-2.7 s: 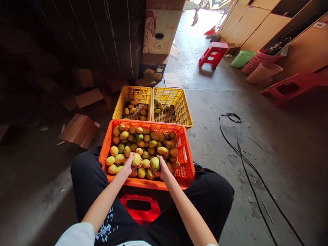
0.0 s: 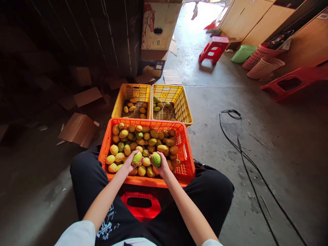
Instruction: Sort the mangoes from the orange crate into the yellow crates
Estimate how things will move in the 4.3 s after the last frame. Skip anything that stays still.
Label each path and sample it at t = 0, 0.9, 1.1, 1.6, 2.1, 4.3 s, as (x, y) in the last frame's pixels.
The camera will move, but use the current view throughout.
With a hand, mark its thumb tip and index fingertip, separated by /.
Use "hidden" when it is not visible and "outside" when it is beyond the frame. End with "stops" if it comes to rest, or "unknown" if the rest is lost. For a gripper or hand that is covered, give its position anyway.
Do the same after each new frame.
right hand: (155, 150)/(155, 152) (154, 149)/(153, 153) (155, 148)/(154, 152) (153, 149)/(153, 154) (149, 152)/(153, 154) (151, 152)/(150, 153)

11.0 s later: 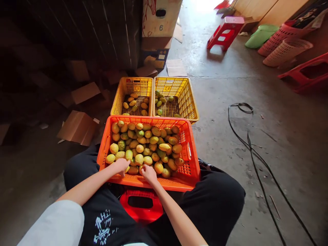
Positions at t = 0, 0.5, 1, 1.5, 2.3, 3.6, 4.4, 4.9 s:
pale greenish-yellow mango: (126, 168) (132, 173) (134, 169) (134, 163) (135, 150) (133, 154) stops
golden yellow mango: hidden (140, 149) (143, 148) (165, 149) (157, 154) (161, 153) stops
left hand: (124, 177)/(128, 166) (138, 187)/(136, 174) (135, 180)/(138, 165) unknown
right hand: (143, 168)/(141, 170) (137, 153)/(138, 145) (141, 145)/(143, 144) (165, 146)/(163, 143) (155, 150)/(155, 147) (158, 146)/(160, 148) stops

